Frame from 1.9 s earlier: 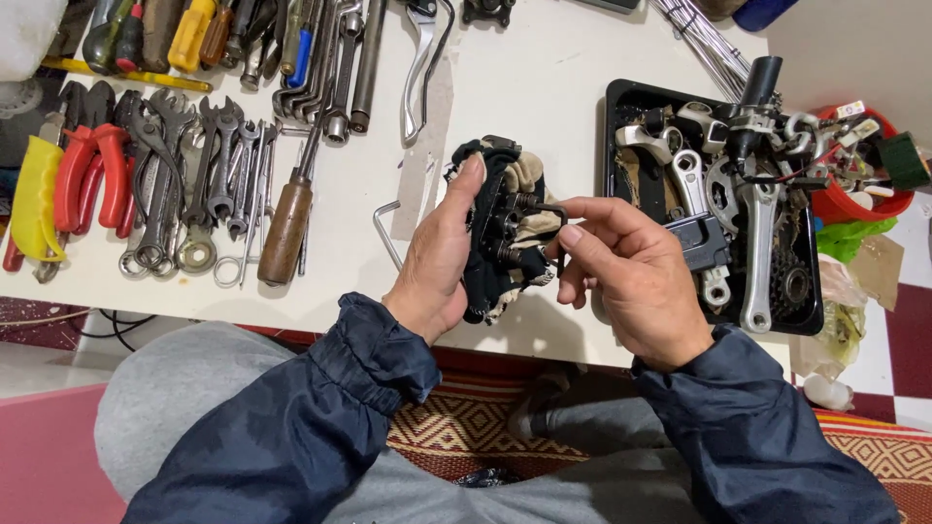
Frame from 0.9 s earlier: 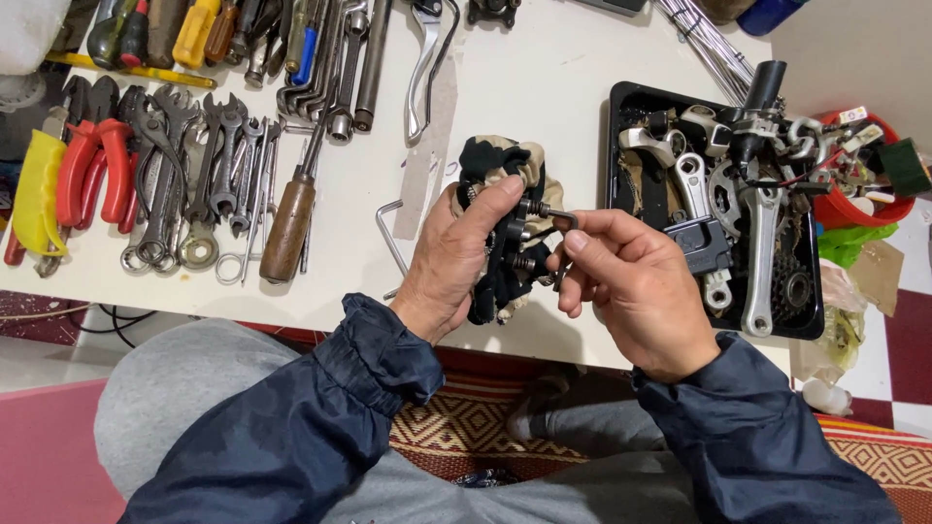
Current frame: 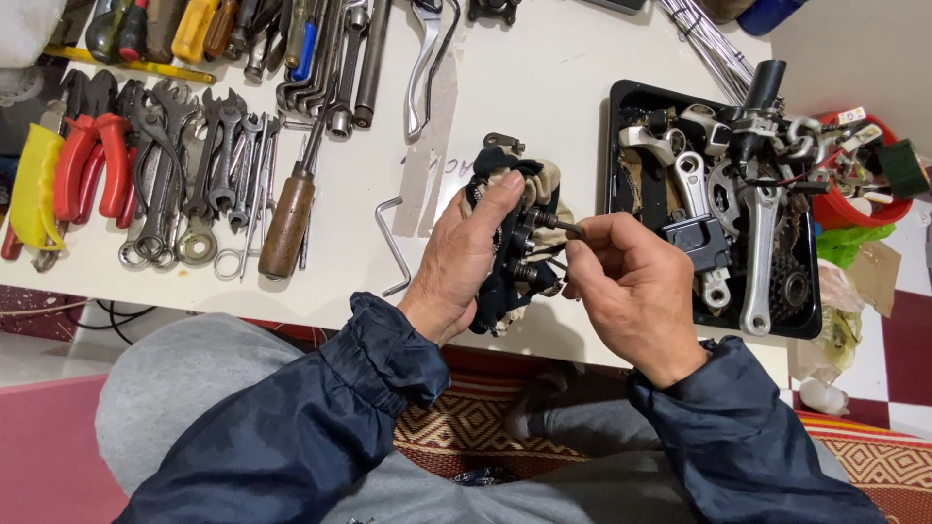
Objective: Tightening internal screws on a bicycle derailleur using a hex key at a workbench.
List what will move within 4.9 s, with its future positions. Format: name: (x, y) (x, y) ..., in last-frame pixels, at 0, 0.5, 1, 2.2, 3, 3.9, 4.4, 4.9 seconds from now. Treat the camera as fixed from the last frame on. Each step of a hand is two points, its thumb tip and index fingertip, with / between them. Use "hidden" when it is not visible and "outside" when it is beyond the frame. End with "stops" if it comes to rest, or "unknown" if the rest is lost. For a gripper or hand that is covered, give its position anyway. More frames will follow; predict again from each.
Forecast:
dark L-shaped hex key: (578, 234) (579, 235) (593, 219) (583, 214) (592, 223) (579, 238) stops
left hand: (519, 170)/(517, 179) (528, 173)/(521, 189) (513, 174)/(506, 171) (510, 173)/(521, 163) (521, 178)/(519, 160) (504, 179)/(505, 188) (511, 173)/(523, 162) (521, 176)/(541, 174)
right hand: (578, 246)/(569, 240) (581, 245)/(571, 236) (625, 213)/(614, 209) (623, 218)/(610, 219) (620, 228)/(619, 237) (609, 254)/(593, 245) (614, 260)/(599, 217) (614, 257)/(602, 235)

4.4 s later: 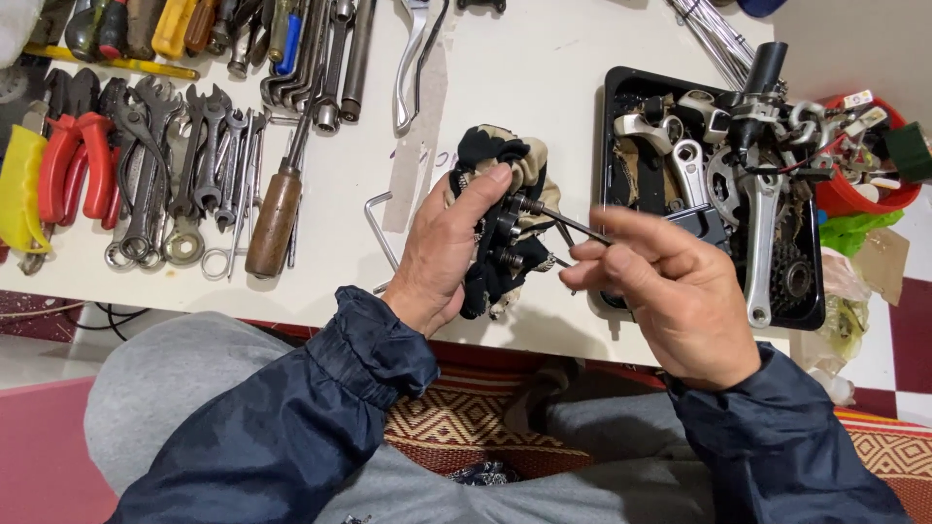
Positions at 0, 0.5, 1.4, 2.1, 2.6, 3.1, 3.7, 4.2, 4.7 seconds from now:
black bicycle part wrapped in a black and beige rag: (501, 224) (502, 232) (507, 232) (507, 226) (509, 229) (513, 227) (513, 233) (517, 227) (520, 221)
dark L-shaped hex key: (577, 226) (576, 231) (577, 245) (583, 243) (583, 250) (576, 245) (583, 246) stops
left hand: (503, 170)/(516, 158) (514, 173)/(536, 170) (523, 185)/(519, 178) (518, 180)/(516, 166) (525, 176)/(521, 178) (526, 177)/(523, 177) (540, 189)/(529, 190) (542, 187)/(530, 186) (545, 189)/(534, 172)
right hand: (611, 258)/(596, 213) (612, 254)/(599, 232) (602, 260)/(616, 222) (633, 237)/(582, 264) (570, 295)/(590, 272) (591, 262)/(585, 274) (603, 263)/(595, 271) (603, 263)/(593, 270) (605, 268)/(592, 262)

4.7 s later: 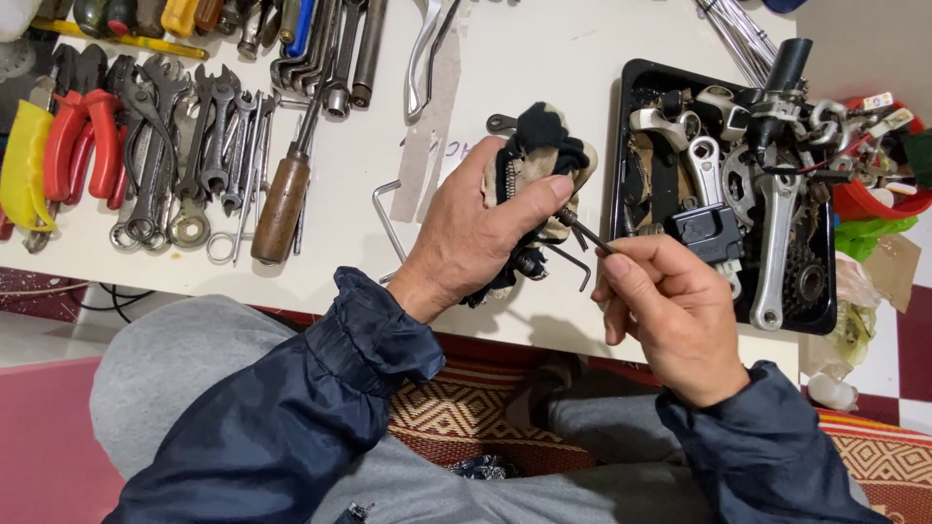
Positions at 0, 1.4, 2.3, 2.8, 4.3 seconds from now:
dark L-shaped hex key: (597, 240) (565, 277) (568, 277) (573, 268) (576, 267)
left hand: (560, 180)/(548, 163) (534, 157)/(467, 143) (540, 168)/(540, 165) (531, 157)/(531, 149) (529, 153)/(542, 136)
right hand: (616, 264)/(602, 258) (581, 294)/(574, 300) (583, 301)/(585, 280) (605, 277)/(580, 274) (588, 288)/(579, 277)

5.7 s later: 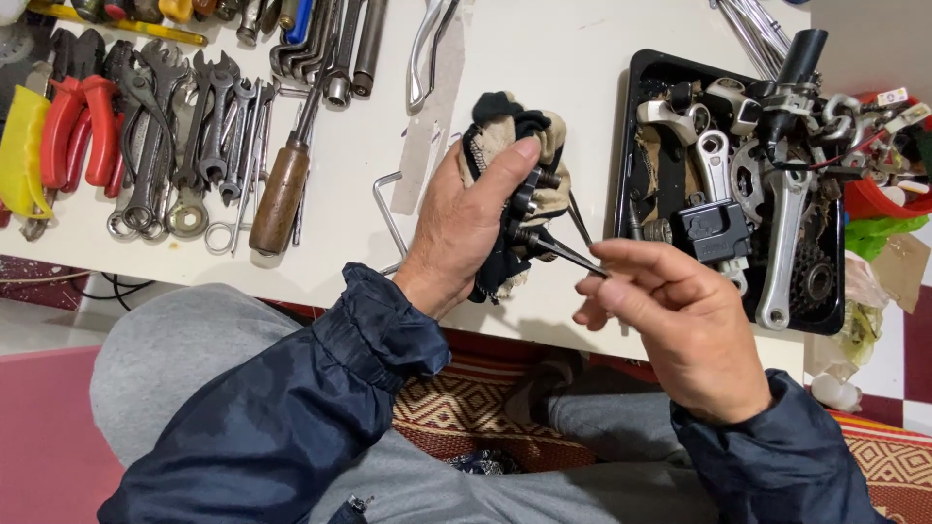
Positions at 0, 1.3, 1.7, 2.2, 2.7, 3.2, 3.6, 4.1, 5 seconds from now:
left hand: (532, 141)/(553, 125) (533, 145)/(534, 122) (542, 153)/(537, 143) (536, 146)/(551, 145) (536, 145)/(526, 130) (535, 145)/(530, 128) (531, 140)/(556, 131) (539, 139)/(561, 127) (539, 145)/(528, 136)
right hand: (604, 291)/(595, 249) (605, 263)/(589, 290) (603, 280)/(622, 243) (593, 286)/(602, 270) (619, 278)/(591, 246) (579, 300)/(579, 293) (589, 284)/(586, 259) (603, 276)/(586, 271) (610, 270)/(608, 254)

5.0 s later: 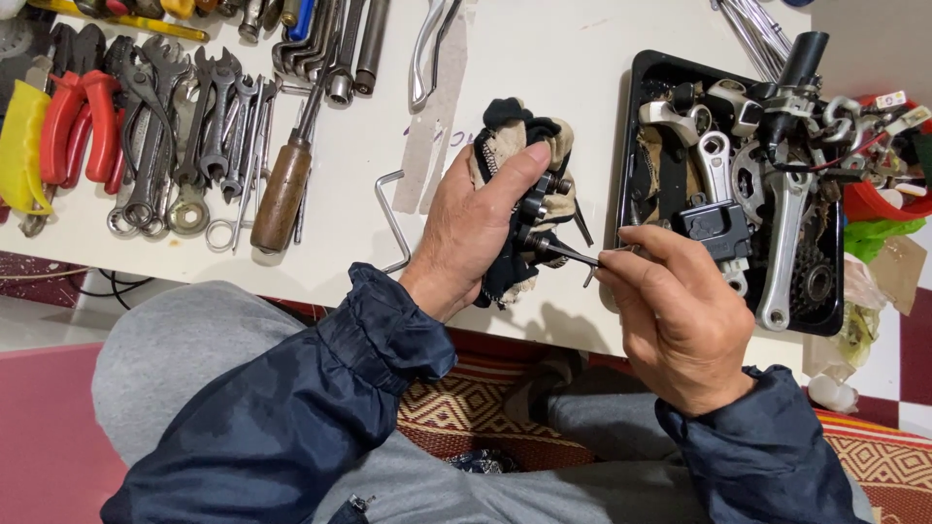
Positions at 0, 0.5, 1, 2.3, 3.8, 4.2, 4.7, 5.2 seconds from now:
black bicycle part wrapped in a black and beige rag: (526, 201) (525, 201) (518, 200) (542, 205) (533, 226) (527, 239) (541, 243) (534, 234)
dark L-shaped hex key: (582, 258) (588, 254) (590, 257) (620, 226) (613, 245) (585, 279) (587, 270) (594, 262)
left hand: (543, 146)/(530, 137) (538, 147)/(533, 137) (530, 145)/(526, 129) (565, 174)/(558, 150) (561, 179)/(572, 179) (565, 203)/(554, 203) (573, 202)/(542, 194) (566, 192)/(565, 190)
right hand: (612, 272)/(609, 255) (615, 267)/(616, 254) (618, 271)/(621, 261) (655, 240)/(643, 254) (639, 268)/(639, 269) (589, 318)/(612, 309) (612, 282)/(601, 288) (625, 268)/(587, 270)

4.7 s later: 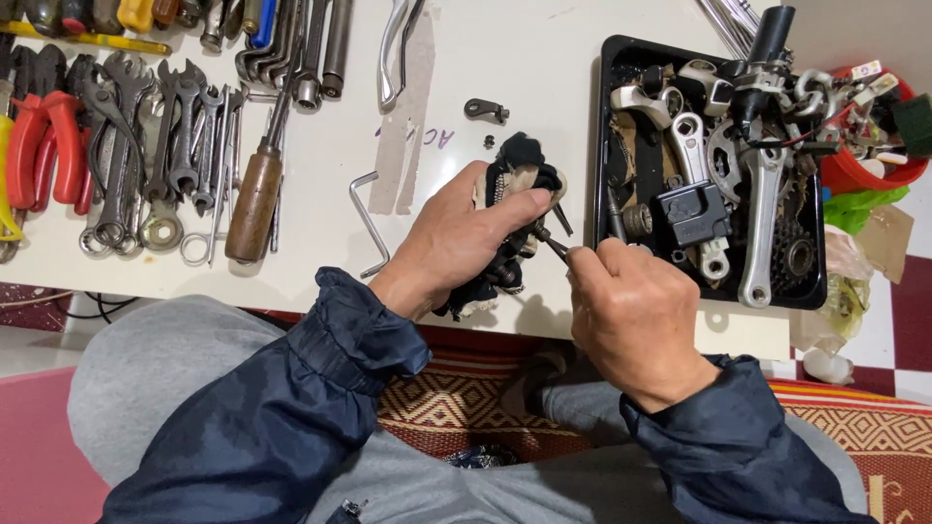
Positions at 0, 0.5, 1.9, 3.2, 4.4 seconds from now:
black bicycle part wrapped in a black and beige rag: (510, 230) (502, 221) (500, 213) stops
dark L-shaped hex key: (562, 255) (566, 245) (577, 236) (555, 248) (563, 248)
left hand: (535, 186)/(509, 181) (528, 176)/(531, 175) (513, 159)/(538, 158) (521, 176)/(521, 173) (522, 165)/(526, 181)
right hand: (588, 264)/(577, 272) (596, 249)/(561, 254) (616, 258)/(581, 242) (559, 274)/(560, 248) (587, 278)/(564, 256)

